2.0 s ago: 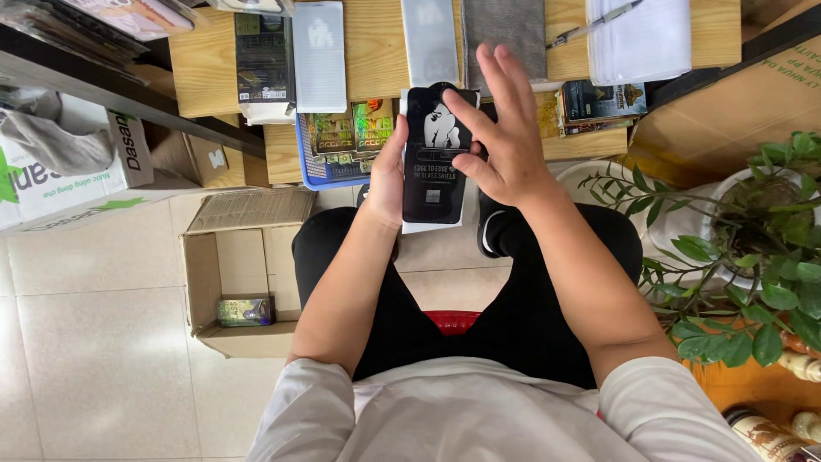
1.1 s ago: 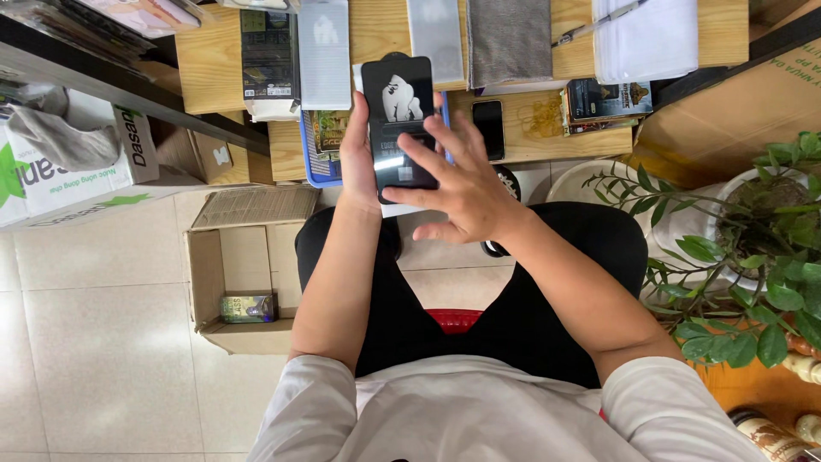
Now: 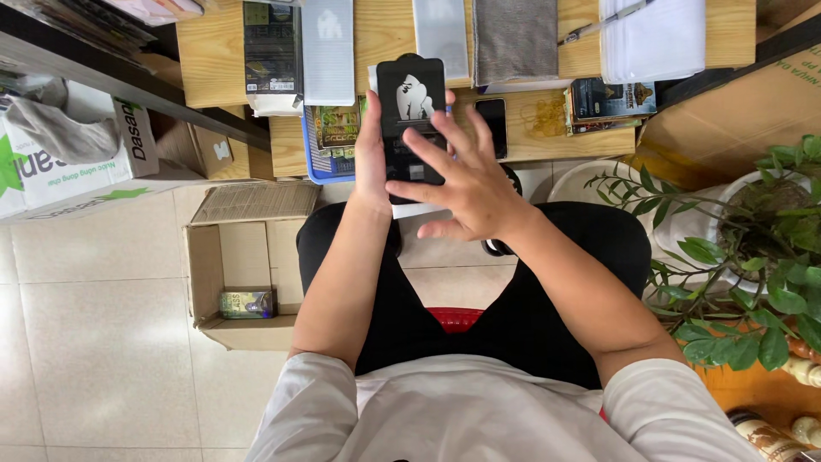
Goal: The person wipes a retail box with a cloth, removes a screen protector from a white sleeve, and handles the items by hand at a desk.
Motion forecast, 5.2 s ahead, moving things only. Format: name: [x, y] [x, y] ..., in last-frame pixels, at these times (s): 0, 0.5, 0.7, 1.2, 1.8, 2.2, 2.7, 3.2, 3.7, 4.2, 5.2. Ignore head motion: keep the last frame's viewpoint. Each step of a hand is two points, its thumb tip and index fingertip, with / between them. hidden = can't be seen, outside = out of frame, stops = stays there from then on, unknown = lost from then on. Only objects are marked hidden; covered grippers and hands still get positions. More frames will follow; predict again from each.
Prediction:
black gorilla-print screen protector: [412, 128] [459, 167] [462, 168] [449, 152] [441, 146] [432, 142] [388, 113] [373, 108] [398, 115] [392, 118] [433, 135]
white protective sleeve: [413, 209] [438, 232] [442, 232] [437, 224] [438, 221] [432, 217] [417, 185] [407, 170] [418, 184] [411, 189] [422, 190]
left hand: [369, 91]/[439, 86] [439, 122]/[484, 136] [446, 128]/[479, 119] [405, 116]/[472, 107] [402, 110]/[464, 108] [391, 103]/[458, 106] [341, 83]/[415, 61] [321, 80]/[336, 46] [349, 84]/[366, 51] [340, 86]/[368, 48] [417, 106]/[424, 64]
right hand: [418, 235]/[386, 186] [479, 163]/[461, 93] [471, 170]/[469, 91] [485, 146]/[476, 76] [480, 146]/[477, 72] [473, 162]/[464, 85] [452, 191]/[427, 130] [458, 204]/[428, 153] [439, 232]/[411, 179] [457, 222]/[424, 175] [449, 207]/[421, 160]

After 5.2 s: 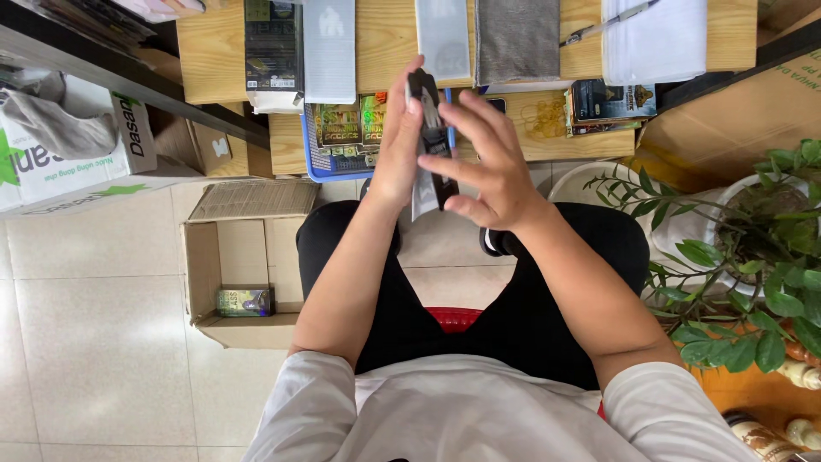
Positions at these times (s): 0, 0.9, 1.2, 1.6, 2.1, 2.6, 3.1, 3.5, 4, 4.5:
black gorilla-print screen protector: [434, 135] [465, 169] [482, 148] [523, 138] [518, 135] stops
white protective sleeve: [422, 190] [455, 131] [450, 132] [432, 143] [437, 143] [441, 145] stops
left hand: [418, 105]/[425, 62] [487, 154]/[447, 78] [469, 147]/[448, 78] [428, 123]/[433, 72] [435, 126]/[441, 73] [438, 126]/[447, 75] stops
right hand: [449, 207]/[422, 159] [480, 136]/[467, 82] [502, 121]/[482, 77] [579, 90]/[517, 54] [575, 82]/[514, 53] [575, 81]/[513, 52] [575, 86]/[512, 55] [575, 91]/[510, 60] [575, 86]/[513, 57] [563, 82]/[508, 57]

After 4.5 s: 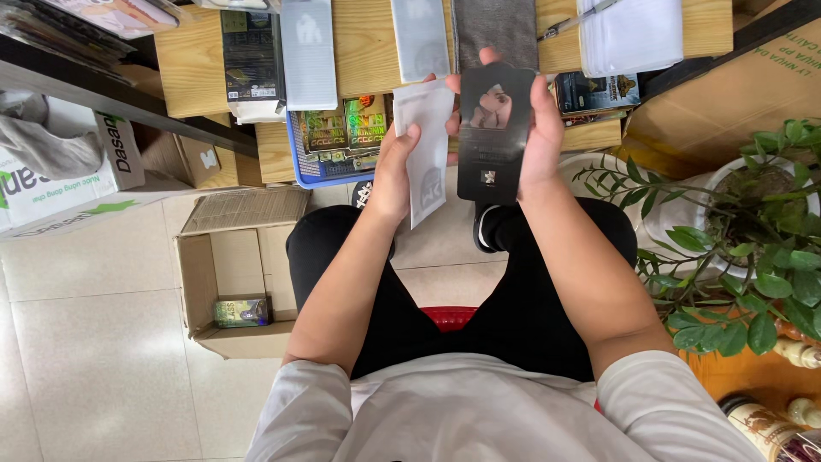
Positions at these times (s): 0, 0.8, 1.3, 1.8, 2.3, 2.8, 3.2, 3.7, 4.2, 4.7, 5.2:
black gorilla-print screen protector: [494, 133] [439, 141] [426, 148] [432, 154] [427, 151] [409, 142] [408, 139] [398, 136] [408, 135] [461, 180] [543, 94]
white protective sleeve: [425, 150] [409, 157] [390, 160] [393, 164] [391, 161] [383, 165] [380, 160] [375, 161] [374, 156] [419, 194] [444, 167]
left hand: [417, 126]/[430, 79] [419, 123]/[455, 110] [389, 130]/[450, 102] [394, 136]/[456, 109] [390, 134]/[448, 103] [370, 115]/[429, 86] [369, 106]/[427, 86] [358, 105]/[411, 83] [366, 106]/[428, 82] [440, 135]/[490, 150] [446, 138]/[457, 154]
right hand: [538, 78]/[483, 56] [488, 100]/[481, 56] [522, 64]/[498, 61] [498, 80]/[478, 80] [496, 80]/[479, 79] [544, 54]/[544, 48] [520, 70]/[528, 53] [520, 53]/[523, 41] [488, 60]/[483, 56] [500, 159]/[439, 107] [635, 44]/[535, 20]

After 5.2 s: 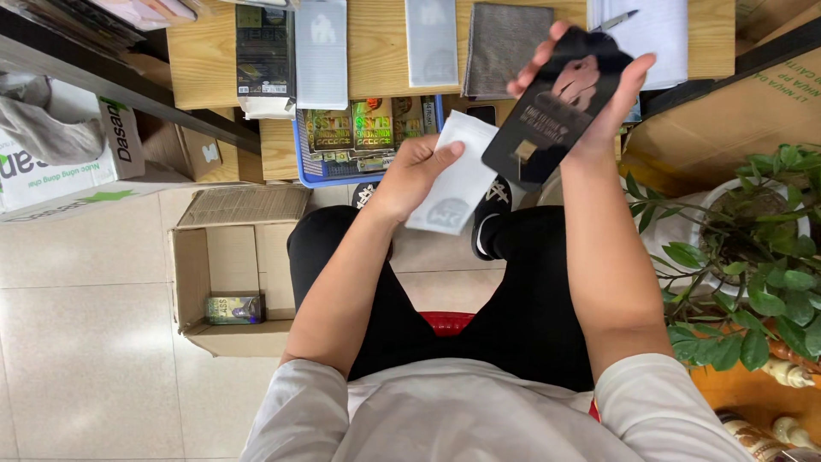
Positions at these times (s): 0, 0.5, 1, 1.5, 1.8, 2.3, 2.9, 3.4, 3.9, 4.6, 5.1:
black gorilla-print screen protector: [558, 107] [580, 107] [563, 117] [529, 107] [505, 110] [481, 104] hidden hidden hidden hidden hidden
white protective sleeve: [455, 173] [458, 180] [467, 194] [479, 207] [477, 196] [471, 169] [453, 154] [431, 108] [453, 113] [456, 111] [451, 107]
left hand: [460, 145]/[468, 160] [472, 171]/[467, 175] [483, 185]/[476, 192] [487, 177]/[487, 192] [479, 162]/[485, 171] [444, 131]/[448, 139] [428, 120]/[433, 129] [396, 104]/[376, 91] [441, 119]/[398, 97] [434, 113]/[405, 108] [412, 109]/[409, 108]
right hand: [651, 64]/[554, 35] [684, 59]/[572, 38] [650, 66]/[534, 38] [600, 63]/[515, 38] [549, 96]/[486, 63] [512, 103]/[458, 97] [463, 122]/[460, 103] [469, 116]/[477, 113] [464, 124]/[498, 101] [468, 115]/[497, 104] [488, 108]/[491, 97]

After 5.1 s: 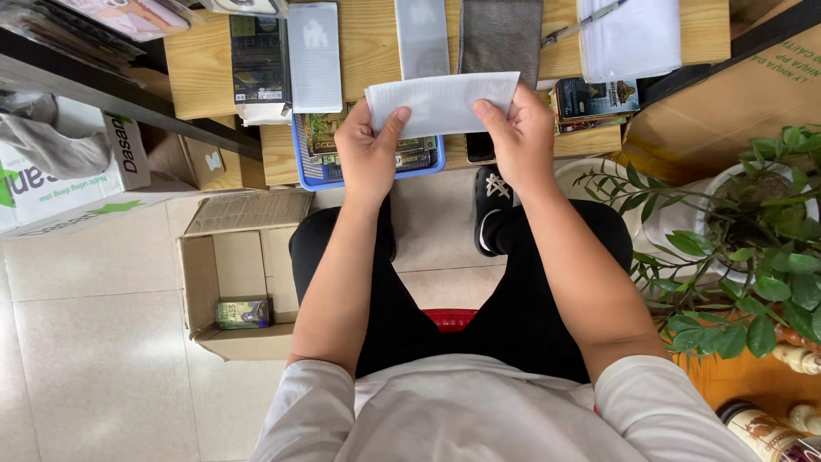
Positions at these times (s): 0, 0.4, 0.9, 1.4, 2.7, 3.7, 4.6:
white protective sleeve: [441, 104] [424, 100] [443, 98] [442, 108] [431, 48] [415, 31] [423, 37]
left hand: [403, 109]/[400, 108] [391, 102]/[386, 97] [419, 110]/[400, 109] [433, 114]/[396, 115] [397, 109]/[384, 90] [415, 128]/[411, 121] [319, 108]/[325, 120]
right hand: [478, 103]/[481, 93] [449, 127]/[504, 49] [483, 93]/[487, 96] [442, 116]/[496, 100] [443, 85]/[440, 70] [429, 84]/[425, 67] [424, 111]/[425, 103]

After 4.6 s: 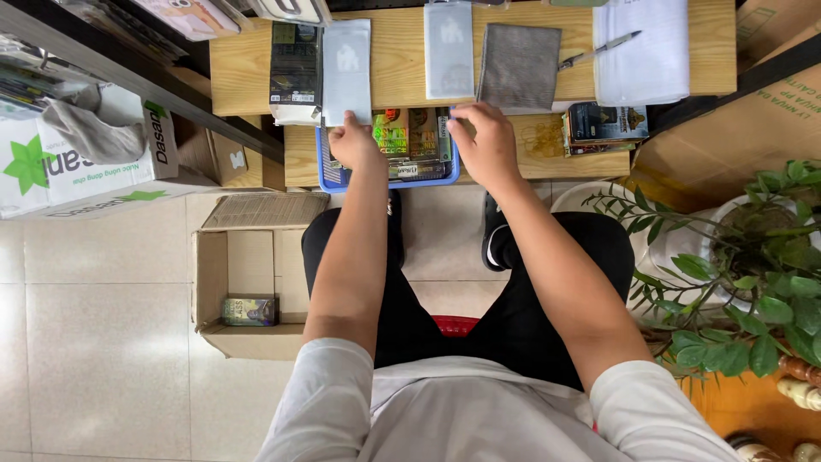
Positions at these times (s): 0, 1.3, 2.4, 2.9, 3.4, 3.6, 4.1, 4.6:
white protective sleeve: [346, 72] [431, 138] [500, 206] [497, 214] [466, 247] [462, 249] [451, 229] [433, 218]
black gorilla-print screen protector: hidden [427, 77] [523, 135] [570, 114] [486, 178] [481, 183] [464, 168] [439, 152]
left hand: [348, 114]/[352, 126] [385, 103]/[467, 115] [465, 165]/[539, 181] [487, 181]/[541, 192] [452, 149]/[517, 158] [447, 148]/[513, 154] [435, 139]/[492, 136] [409, 121]/[462, 116]
right hand: [448, 121]/[449, 114] [435, 178]/[433, 186] [567, 140]/[517, 96] [651, 67]/[603, 29] [527, 123]/[498, 108] [514, 127]/[491, 115] [504, 153]/[491, 93] [448, 198]/[431, 142]

